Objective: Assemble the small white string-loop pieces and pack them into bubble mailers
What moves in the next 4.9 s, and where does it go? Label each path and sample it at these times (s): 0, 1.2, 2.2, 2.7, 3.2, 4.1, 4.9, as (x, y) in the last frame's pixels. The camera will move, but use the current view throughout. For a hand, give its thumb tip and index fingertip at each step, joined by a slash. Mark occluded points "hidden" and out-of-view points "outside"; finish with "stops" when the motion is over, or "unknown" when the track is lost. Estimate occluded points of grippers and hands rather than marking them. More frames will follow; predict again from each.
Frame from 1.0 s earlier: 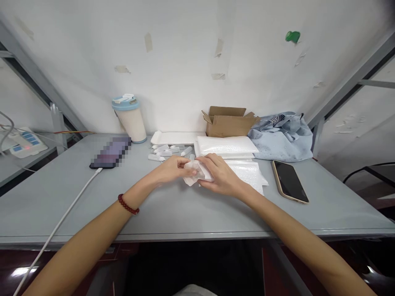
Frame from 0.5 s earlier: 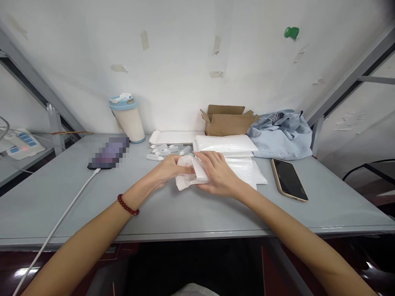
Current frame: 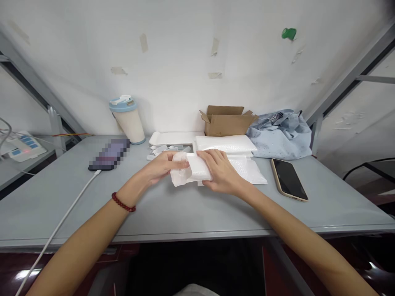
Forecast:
white bubble mailer: (207, 167) (208, 171) (209, 169) (210, 168) (210, 169) (225, 163) (232, 176)
left hand: (189, 166)/(189, 164) (192, 180)/(190, 172) (193, 172)/(190, 169) (193, 177)/(192, 171) (194, 174)/(188, 171) (190, 158)/(193, 157) (207, 177)/(200, 182)
right hand: (204, 178)/(196, 155) (203, 181)/(192, 161) (203, 179)/(194, 157) (204, 177)/(196, 155) (203, 178)/(195, 157) (210, 162)/(204, 162) (207, 164)/(208, 162)

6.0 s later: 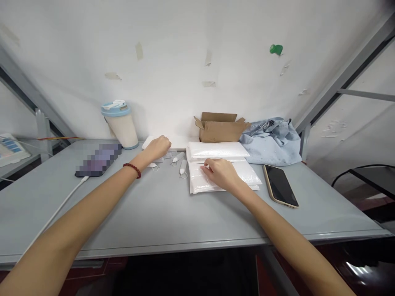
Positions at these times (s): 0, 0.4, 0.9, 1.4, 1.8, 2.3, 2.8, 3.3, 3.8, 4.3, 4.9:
white bubble mailer: (173, 142) (172, 132) (213, 154) (208, 163) (218, 172) (223, 165) (221, 172) (222, 176) (223, 175) stops
small white string-loop piece: (183, 167) (183, 167) (183, 167) (183, 167) (183, 167) (183, 167) (175, 161) (185, 167) hidden hidden hidden
small white string-loop piece: hidden hidden hidden hidden hidden hidden hidden hidden (177, 159) (168, 150) (185, 166)
left hand: (167, 147)/(167, 153) (159, 136)/(161, 137) (188, 167)/(190, 171) (176, 162)/(179, 159) (189, 172)/(186, 175) (181, 165)/(175, 170) (171, 166)/(168, 169) (185, 173)/(189, 172) (177, 166)/(181, 162) (170, 153)/(164, 154) (189, 168)/(188, 170)
right hand: (204, 167)/(207, 169) (203, 165)/(205, 164) (207, 163)/(203, 166) (201, 174)/(194, 159) (196, 185)/(190, 157) (207, 164)/(207, 151) (200, 171)/(201, 155) (197, 177)/(197, 161) (199, 172)/(200, 160) (199, 171)/(201, 160) (198, 175)/(198, 161)

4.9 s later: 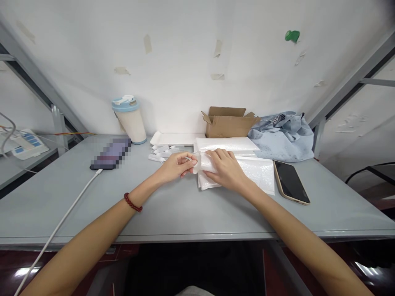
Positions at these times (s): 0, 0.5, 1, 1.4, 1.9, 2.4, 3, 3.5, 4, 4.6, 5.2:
white bubble mailer: (235, 171) (234, 171) (233, 171) (231, 170) (225, 169) (221, 169) (232, 164) (250, 160) (239, 166) stops
white bubble mailer: (177, 138) (177, 138) (177, 138) (177, 138) (177, 138) (177, 138) (177, 138) (177, 138) (177, 138) (182, 138) (185, 129)
left hand: (198, 162)/(196, 164) (195, 163)/(191, 165) (195, 167)/(200, 169) (195, 164)/(201, 167) (199, 175)/(193, 176) (199, 166)/(198, 170) (196, 162)/(204, 157) (206, 164)/(195, 177) (197, 159)/(196, 170) (168, 145)/(171, 143) (163, 134)/(164, 135)
right hand: (206, 170)/(206, 155) (206, 170)/(206, 156) (205, 171)/(204, 158) (204, 172)/(202, 158) (201, 181)/(197, 164) (203, 176)/(193, 164) (212, 165)/(206, 167) (211, 163)/(205, 157) (208, 164)/(213, 164) stops

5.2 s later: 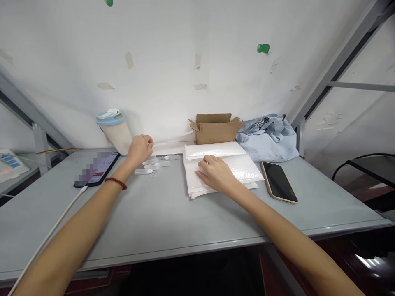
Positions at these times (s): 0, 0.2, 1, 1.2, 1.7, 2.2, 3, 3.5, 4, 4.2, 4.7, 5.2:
white bubble mailer: (173, 138) (169, 139) (203, 159) (196, 158) (205, 162) (213, 171) (217, 172) (216, 171) (219, 174) stops
small white string-loop piece: hidden hidden hidden hidden hidden hidden (154, 169) (171, 157) hidden hidden hidden hidden
small white string-loop piece: hidden hidden hidden hidden hidden hidden hidden hidden hidden hidden (163, 161) (178, 162)
left hand: (151, 144)/(152, 145) (148, 148)/(151, 149) (189, 176)/(191, 180) (178, 161)/(179, 157) (179, 167)/(179, 167) (186, 169)/(178, 175) (151, 173)/(153, 170) (168, 155)/(168, 157) (185, 175)/(194, 173) (172, 163)/(176, 162) (165, 167)/(165, 165) (181, 166)/(179, 160)
right hand: (198, 171)/(202, 170) (197, 171)/(201, 170) (210, 161)/(202, 162) (214, 159)/(206, 164) (196, 179)/(191, 160) (192, 188)/(187, 159) (196, 178)/(193, 163) (196, 176)/(193, 162) (197, 178)/(192, 164) (197, 177)/(192, 164) stops

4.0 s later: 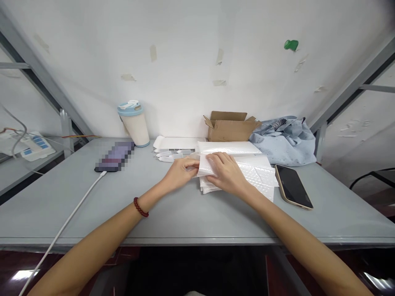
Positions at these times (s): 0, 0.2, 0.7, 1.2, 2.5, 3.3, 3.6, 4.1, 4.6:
white bubble mailer: (235, 171) (233, 171) (234, 171) (235, 170) (235, 171) (225, 158) (222, 161) (228, 159) (231, 159)
small white string-loop piece: hidden hidden (178, 154) (194, 156) hidden hidden hidden hidden hidden
left hand: (200, 169)/(208, 168) (187, 157)/(190, 157) (180, 160)/(179, 158) (197, 160)/(194, 155) (161, 159)/(161, 162) (195, 155)/(190, 166) (194, 151)/(192, 167) (200, 165)/(203, 155) (200, 169)/(206, 170)
right hand: (210, 174)/(206, 160) (210, 173)/(206, 159) (209, 172)/(207, 158) (211, 170)/(208, 157) (210, 171)/(210, 155) (218, 165)/(203, 153) (215, 167)/(203, 159) (220, 166)/(210, 165) (214, 167)/(209, 171)

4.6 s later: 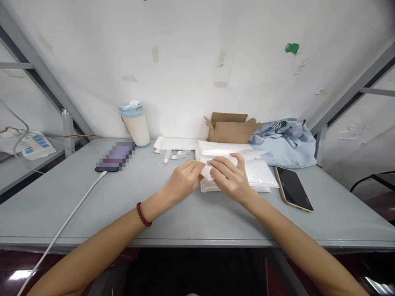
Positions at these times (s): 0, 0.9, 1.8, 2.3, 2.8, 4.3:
white bubble mailer: (231, 160) (230, 147) stops
white bubble mailer: (178, 143) (178, 143) (178, 143) (186, 142) (187, 140) (210, 152)
left hand: (200, 170)/(206, 171) (208, 144)/(200, 152) (173, 151)/(175, 150) (175, 149)/(175, 149) (174, 144)/(173, 146) (201, 163)/(204, 164)
right hand: (215, 168)/(209, 172) (232, 154)/(222, 153) (239, 153)/(229, 152) (238, 154)/(229, 153) (238, 155)/(228, 153) (220, 161)/(214, 165)

